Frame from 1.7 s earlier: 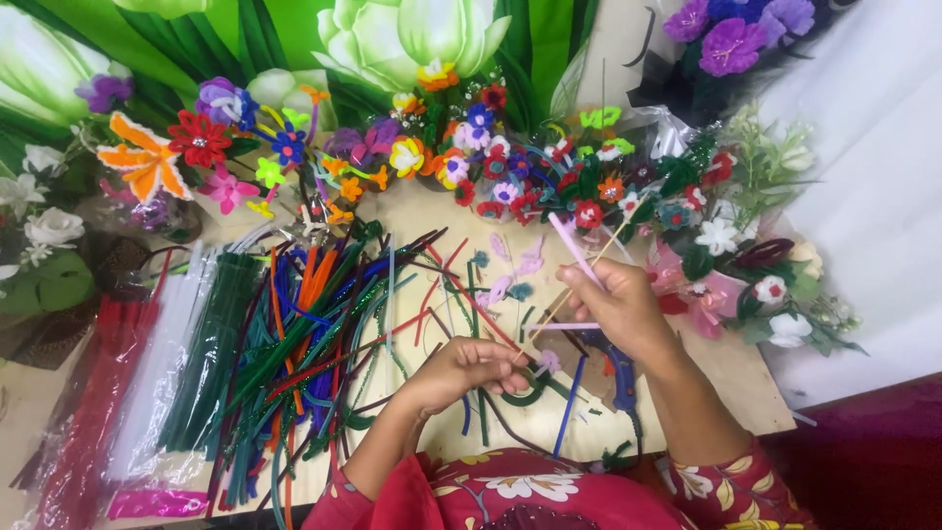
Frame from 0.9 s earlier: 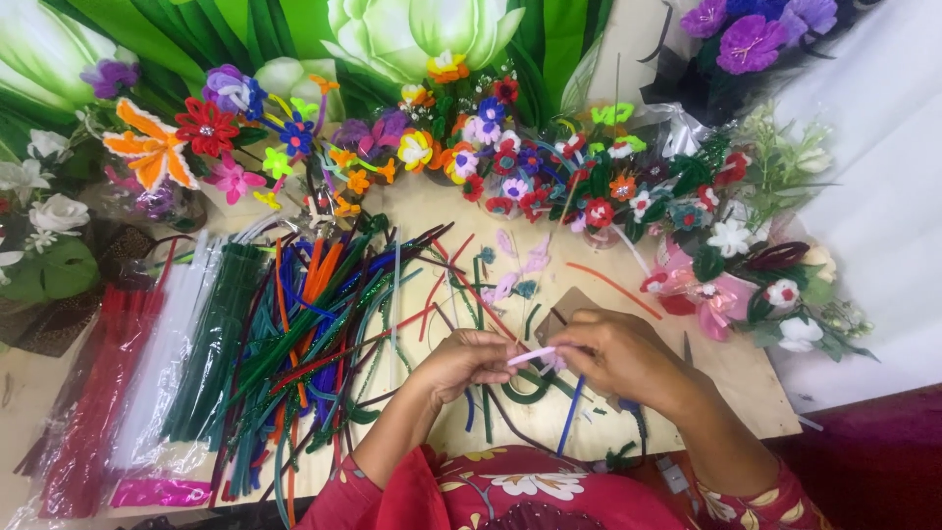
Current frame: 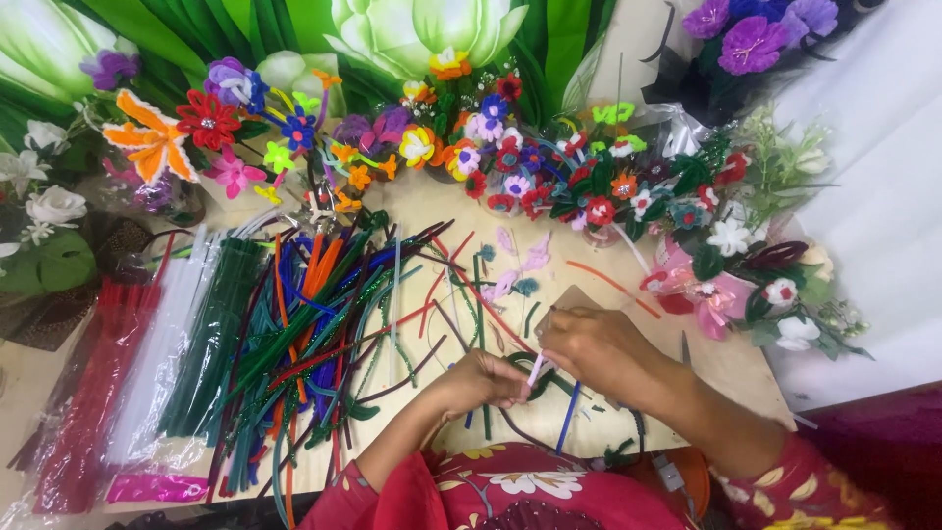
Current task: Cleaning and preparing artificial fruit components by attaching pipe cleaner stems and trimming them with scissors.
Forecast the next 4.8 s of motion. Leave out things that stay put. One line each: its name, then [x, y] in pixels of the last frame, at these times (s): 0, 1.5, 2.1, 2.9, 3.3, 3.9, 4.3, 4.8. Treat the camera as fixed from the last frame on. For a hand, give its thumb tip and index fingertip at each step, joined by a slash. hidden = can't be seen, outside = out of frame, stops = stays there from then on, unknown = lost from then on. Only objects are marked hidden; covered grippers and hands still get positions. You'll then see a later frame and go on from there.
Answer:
light pink pipe cleaner: [537, 367] [555, 335] [590, 293] [574, 359] [561, 293] [552, 328] [553, 324] [550, 335]
thin wooden skewer: [480, 318] [501, 321] [493, 325] [483, 331] [599, 344] [562, 372] [612, 329] [560, 371]
left hand: [527, 392]/[533, 384] [512, 366]/[527, 362] [516, 330]/[528, 316] [527, 401]/[536, 400] [513, 327]/[538, 329] [515, 325]/[532, 312] [520, 353]/[540, 346] [512, 327]/[532, 321]
right hand: [544, 350]/[556, 358] [589, 319]/[590, 328] [550, 321]/[554, 329] [611, 335]/[620, 347] [588, 289]/[568, 291] [568, 332]/[578, 340] [581, 301]/[583, 312] [578, 358]/[591, 377]

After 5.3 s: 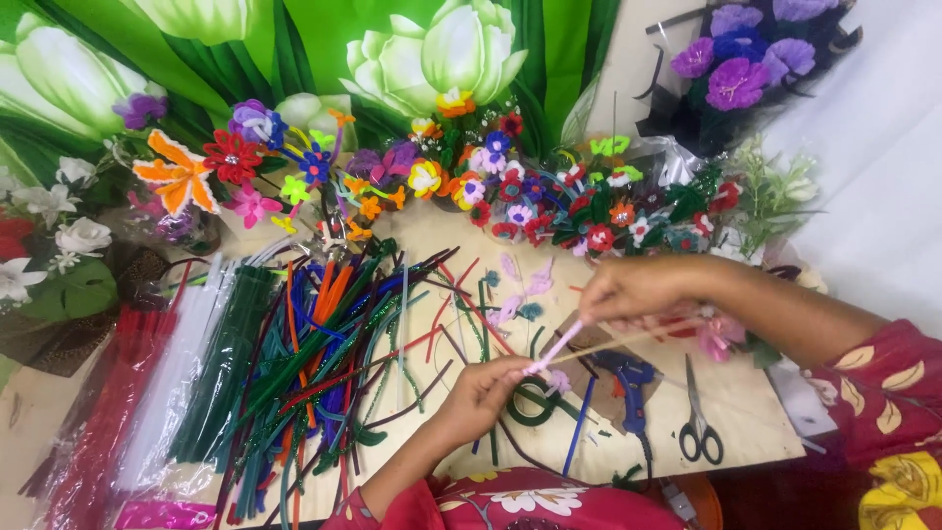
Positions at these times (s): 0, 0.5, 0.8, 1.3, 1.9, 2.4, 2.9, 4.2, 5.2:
light pink pipe cleaner: [561, 343] [549, 344] [558, 335] [551, 334] [550, 342] [541, 337] [529, 319] [536, 324] [547, 332]
thin wooden skewer: [614, 344] [559, 392] [591, 341] [542, 381] [585, 335] [548, 338] [529, 316] [554, 313] [557, 328]
left hand: [520, 374]/[541, 366] [515, 346]/[528, 333] [514, 370]/[539, 357] [499, 342]/[516, 329] [502, 364]/[522, 360] [503, 361]/[519, 342] [482, 353]/[501, 342] [495, 357]/[511, 339] [488, 362]/[507, 348]
right hand: [592, 320]/[595, 338] [569, 369]/[574, 384] [573, 312]/[581, 329] [585, 357]/[593, 379] [594, 319]/[595, 338] [567, 341]/[594, 367] [599, 319]/[597, 336] [580, 334]/[586, 346] [582, 284]/[593, 301]

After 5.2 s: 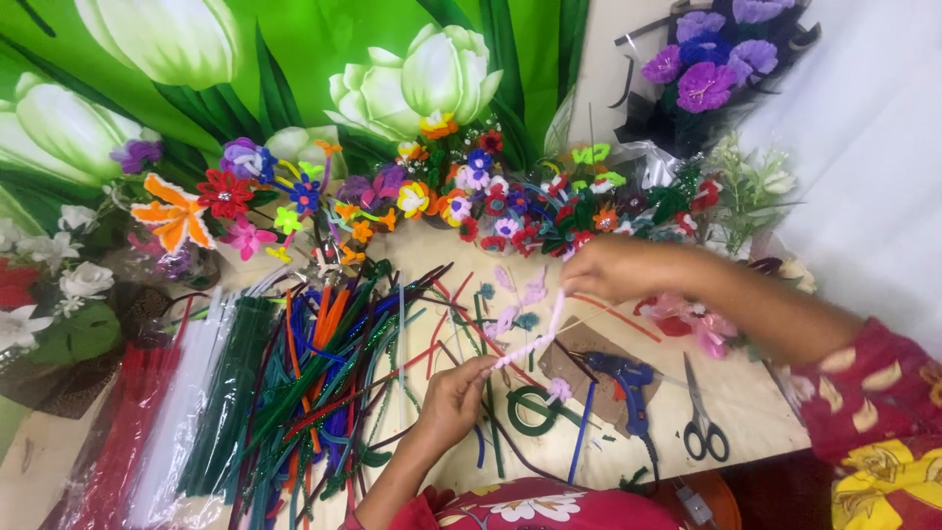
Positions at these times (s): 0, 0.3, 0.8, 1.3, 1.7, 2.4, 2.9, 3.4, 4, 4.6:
light pink pipe cleaner: [539, 342] [507, 315] [531, 335] [507, 319] [521, 350] [495, 364] [513, 343] [533, 353] [536, 354] [517, 340]
thin wooden skewer: [549, 337] [512, 310] [540, 332] [513, 312] [531, 339] [501, 344] [510, 340] [528, 360] [537, 357] [511, 343]
left hand: [484, 376]/[502, 361] [462, 355]/[477, 346] [472, 373]/[490, 358] [461, 357]/[474, 345] [480, 386]/[496, 389] [493, 341]/[518, 337] [507, 347]/[516, 345] [517, 369]/[529, 367] [518, 367]/[525, 364] [503, 353]/[508, 351]
right hand: [568, 292]/[580, 308] [582, 314]/[580, 334] [570, 295]/[572, 316] [567, 334]/[585, 354] [553, 321]/[552, 329] [545, 347]/[548, 351] [554, 368]/[558, 369] [573, 328]/[568, 341] [560, 326]/[566, 334] [547, 359]/[558, 360]

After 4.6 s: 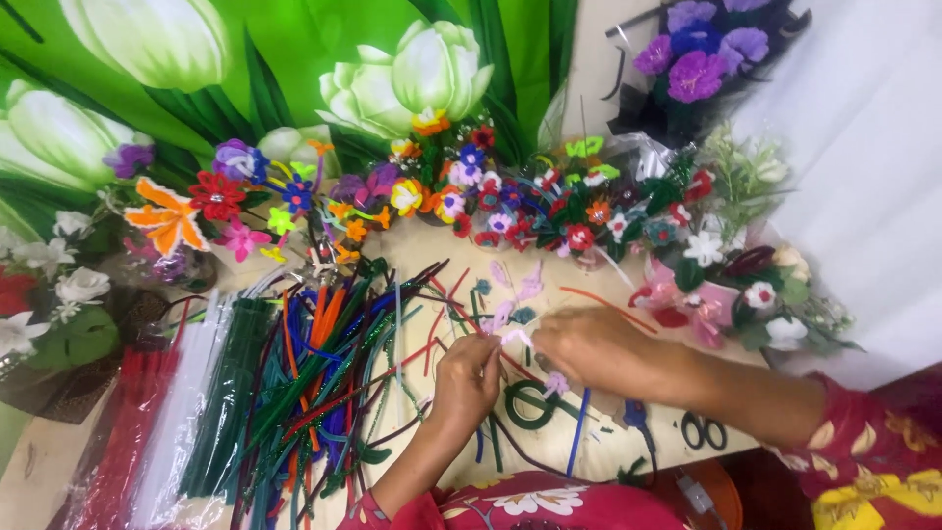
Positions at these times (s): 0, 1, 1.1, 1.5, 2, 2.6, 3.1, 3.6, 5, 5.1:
light pink pipe cleaner: [512, 336] [525, 351] [522, 349] [507, 341] [510, 345] [509, 347] [508, 344] [502, 332] [480, 365] [480, 367]
thin wooden skewer: [506, 339] [524, 354] [522, 351] [507, 341] [510, 345] [509, 347] [512, 343] [503, 331] [487, 375] [487, 377]
left hand: [499, 349]/[504, 347] [500, 368]/[510, 361] [498, 365]/[509, 356] [489, 357]/[500, 348] [490, 359]/[503, 352] [487, 363]/[493, 361] [486, 357]/[494, 356] [484, 354]/[489, 349] [449, 319]/[455, 310] [449, 322]/[453, 313]
right hand: [543, 354]/[554, 356] [540, 321]/[560, 334] [548, 322]/[546, 327] [548, 346]/[560, 357] [545, 326]/[548, 337] [538, 335]/[548, 338] [542, 322]/[534, 328] [535, 319]/[532, 322] [509, 409]/[491, 412] [510, 413]/[492, 418]

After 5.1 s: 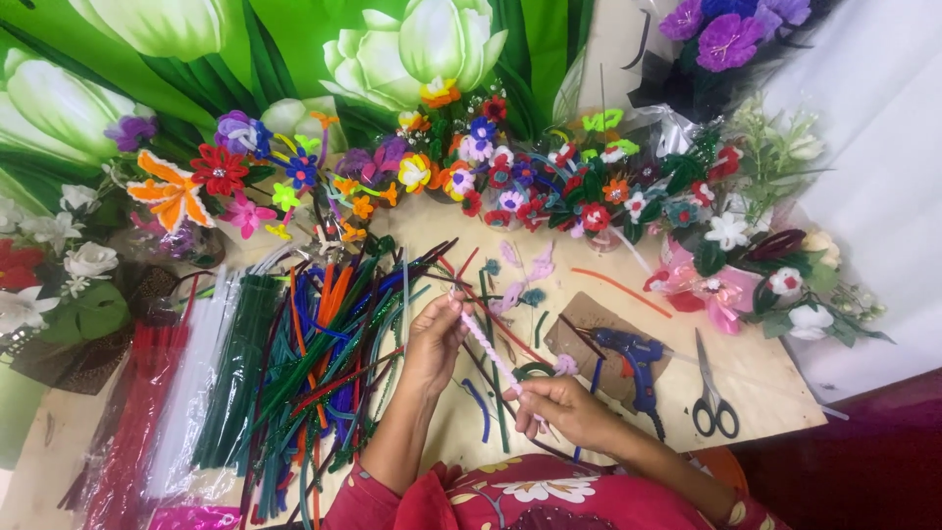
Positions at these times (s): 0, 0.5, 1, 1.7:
light pink pipe cleaner: [490, 350] [498, 321] [493, 303] [469, 307]
thin wooden skewer: [497, 361] [507, 335] [505, 322] [507, 358]
left hand: [459, 304]/[462, 295] [505, 324]/[512, 311] [511, 332]/[517, 320] [480, 317]/[487, 308]
right hand: [520, 398]/[502, 401] [529, 359]/[512, 362] [528, 373]/[521, 389] [542, 412]/[537, 429]

